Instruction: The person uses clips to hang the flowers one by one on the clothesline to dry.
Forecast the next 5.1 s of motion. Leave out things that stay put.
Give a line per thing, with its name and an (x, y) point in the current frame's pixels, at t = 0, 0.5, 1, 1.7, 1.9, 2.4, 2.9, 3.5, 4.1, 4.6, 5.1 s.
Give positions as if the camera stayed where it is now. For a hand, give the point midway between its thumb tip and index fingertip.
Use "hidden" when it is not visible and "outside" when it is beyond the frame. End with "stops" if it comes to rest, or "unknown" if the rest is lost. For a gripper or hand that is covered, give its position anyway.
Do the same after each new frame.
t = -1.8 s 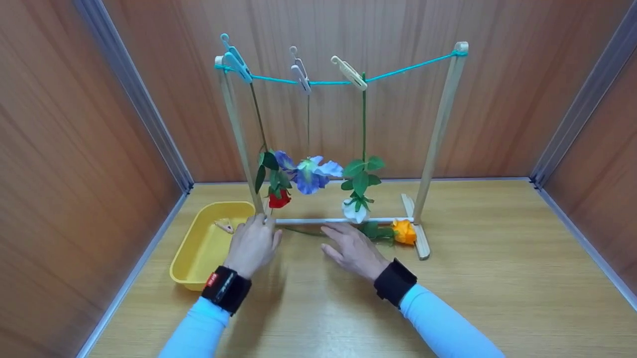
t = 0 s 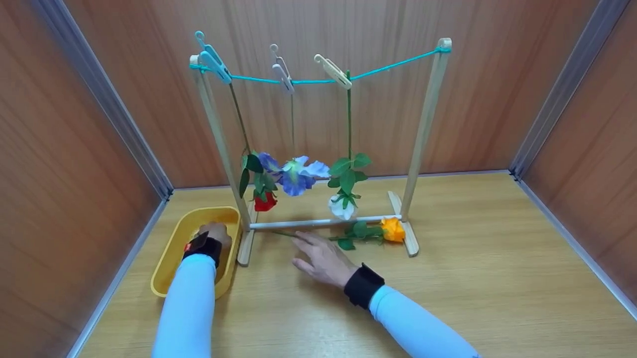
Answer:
pink clothes clip: hidden hidden hidden (267, 229) (288, 233) (325, 246) (337, 251) (339, 250) (341, 248) (342, 247) (334, 244)
left hand: (219, 238) (216, 244) (213, 249) (267, 233) (289, 235) (324, 246) (329, 250) (335, 250) (335, 249) (334, 248) (326, 247)
right hand: (287, 250) (298, 251) (313, 249) (334, 239) (339, 237) (333, 247) (332, 254) (333, 253) (338, 247) (340, 246) (355, 240)

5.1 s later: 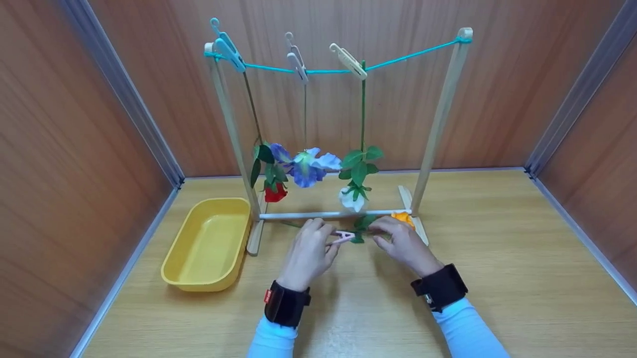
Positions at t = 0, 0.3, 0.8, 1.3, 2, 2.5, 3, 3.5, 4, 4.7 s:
pink clothes clip: (343, 237) (342, 236) (340, 234) (340, 235) (340, 235) (340, 236) (339, 235) (339, 234) (340, 230) (352, 220)
orange rose: (361, 227) (361, 227) (365, 224) (368, 229) (384, 242) (383, 246) (386, 248) (396, 238) (399, 226) (413, 213)
left hand: (335, 239) (334, 237) (334, 236) (334, 236) (333, 236) (332, 238) (331, 237) (332, 236) (333, 232) (341, 222)
right hand: (365, 233) (360, 233) (348, 238) (344, 233) (358, 243) (353, 245) (354, 250) (361, 236) (373, 220) (390, 204)

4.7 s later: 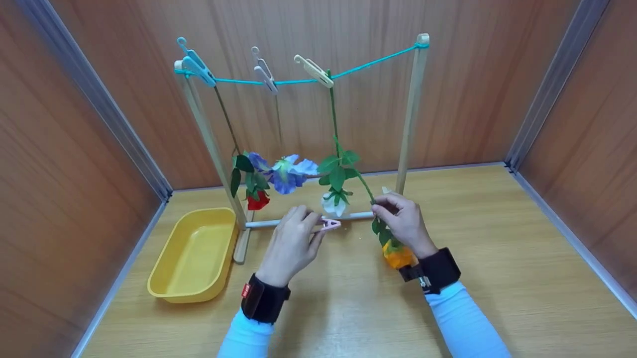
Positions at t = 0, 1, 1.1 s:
pink clothes clip: (329, 224) (360, 156) hidden
orange rose: (379, 214) (388, 182) hidden
left hand: (320, 226) (348, 158) unknown
right hand: (367, 206) (380, 179) unknown

